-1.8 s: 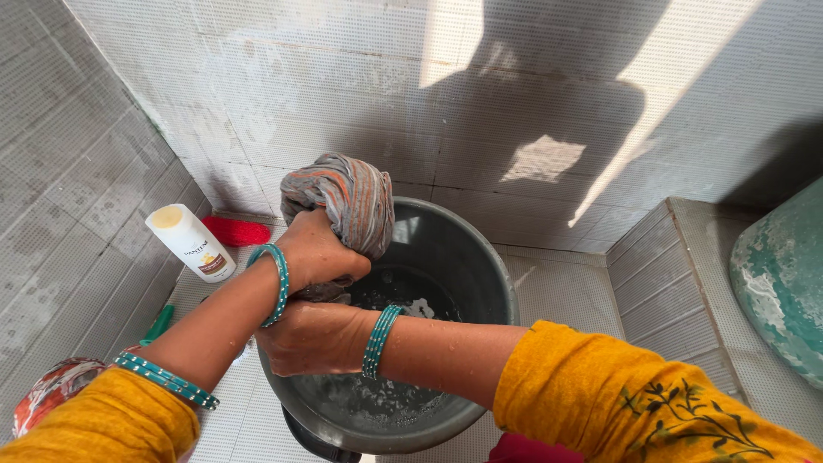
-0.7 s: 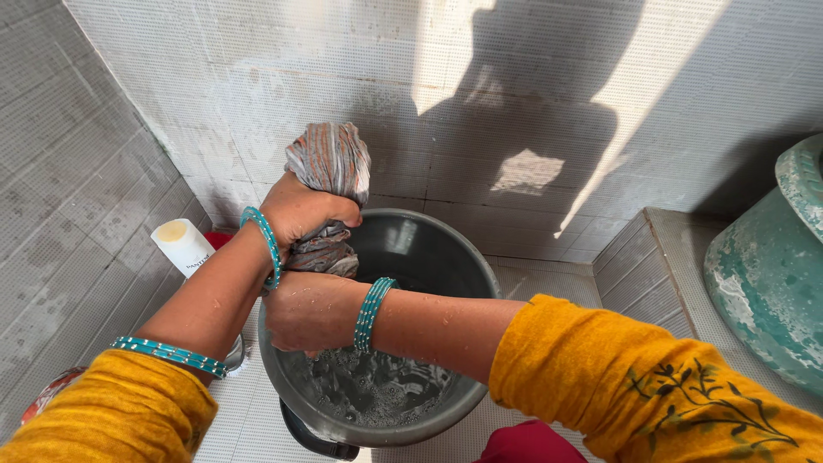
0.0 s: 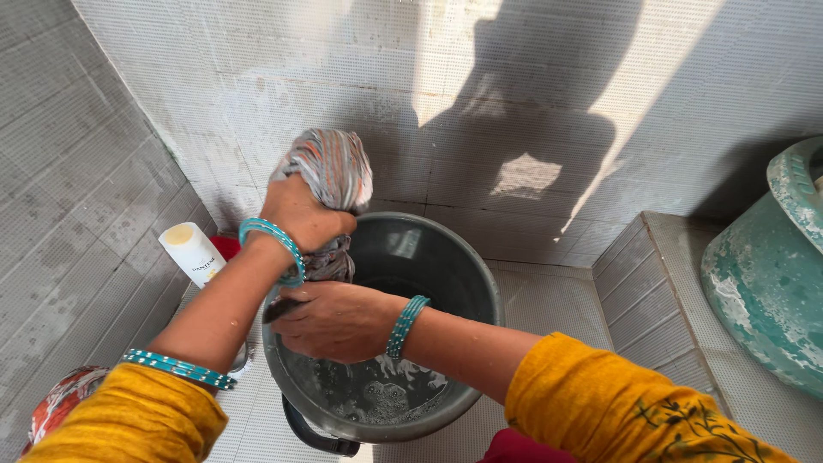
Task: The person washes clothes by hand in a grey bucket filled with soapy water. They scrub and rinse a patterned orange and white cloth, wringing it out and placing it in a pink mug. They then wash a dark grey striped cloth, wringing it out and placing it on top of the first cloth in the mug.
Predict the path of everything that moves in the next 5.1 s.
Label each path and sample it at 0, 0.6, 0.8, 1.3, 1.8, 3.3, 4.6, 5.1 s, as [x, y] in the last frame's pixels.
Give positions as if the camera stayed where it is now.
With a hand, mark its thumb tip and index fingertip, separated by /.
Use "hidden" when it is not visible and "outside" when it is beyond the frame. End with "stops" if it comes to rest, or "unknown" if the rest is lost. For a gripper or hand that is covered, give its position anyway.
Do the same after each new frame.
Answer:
grey striped cloth: [327, 206] [243, 159] [227, 174] [337, 225] [329, 262] [181, 349] [180, 356] [272, 337]
white and orange patterned cloth: [64, 399] hidden hidden hidden hidden [102, 402] [58, 309] [260, 212]
left hand: [352, 222]/[332, 179] [274, 158]/[240, 136] [266, 173]/[239, 127] [307, 267]/[312, 227] [348, 278]/[333, 175] [164, 409]/[60, 382] [10, 301]/outside [270, 279]/[243, 169]
right hand: [308, 345]/[306, 333] [354, 309]/[347, 308] [332, 241]/[327, 239] [387, 185]/[308, 184] [378, 213]/[346, 197] [181, 326]/[169, 298] [200, 288]/[172, 271] [338, 216]/[290, 187]

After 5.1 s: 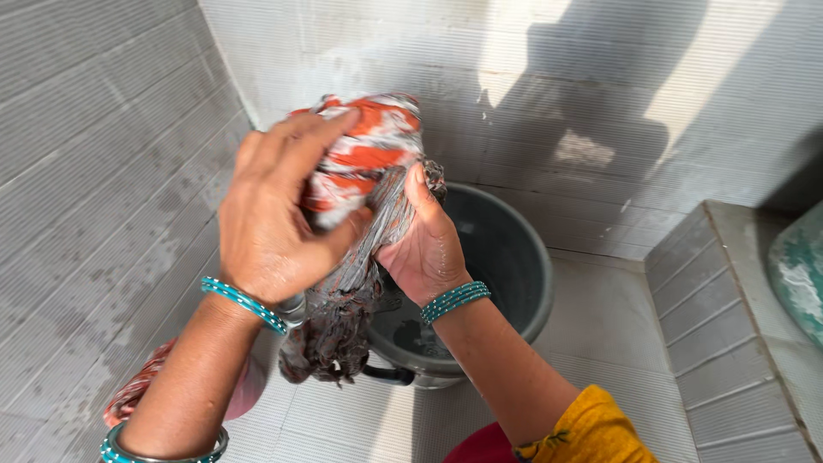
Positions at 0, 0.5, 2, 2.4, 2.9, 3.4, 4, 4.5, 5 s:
grey striped cloth: [354, 270] [360, 338] [298, 325] [297, 328] [298, 328] [304, 338] [355, 345] [398, 366] [427, 365]
white and orange patterned cloth: [360, 152] [428, 160] [328, 206] [330, 211] [325, 212] [341, 207] [409, 206] [426, 220] [435, 194]
mostly orange patterned cloth: [144, 383] [144, 383] [182, 359] [186, 367] [176, 347] [172, 219] [357, 28] [391, 148] [345, 156]
left hand: [360, 215]/[353, 111] [432, 245]/[434, 83] [245, 376]/[201, 316] [225, 370]/[198, 317] [198, 337]/[169, 321] [166, 222]/[145, 208] [315, 70]/[318, 75] [368, 144]/[404, 149] [344, 141]/[385, 136]
right hand: [419, 164]/[373, 143] [485, 157]/[424, 134] [376, 174]/[349, 157] [378, 180]/[355, 167] [382, 177]/[351, 168] [405, 174]/[361, 162] [479, 174]/[425, 153] [498, 176]/[443, 155] [482, 128]/[420, 125]

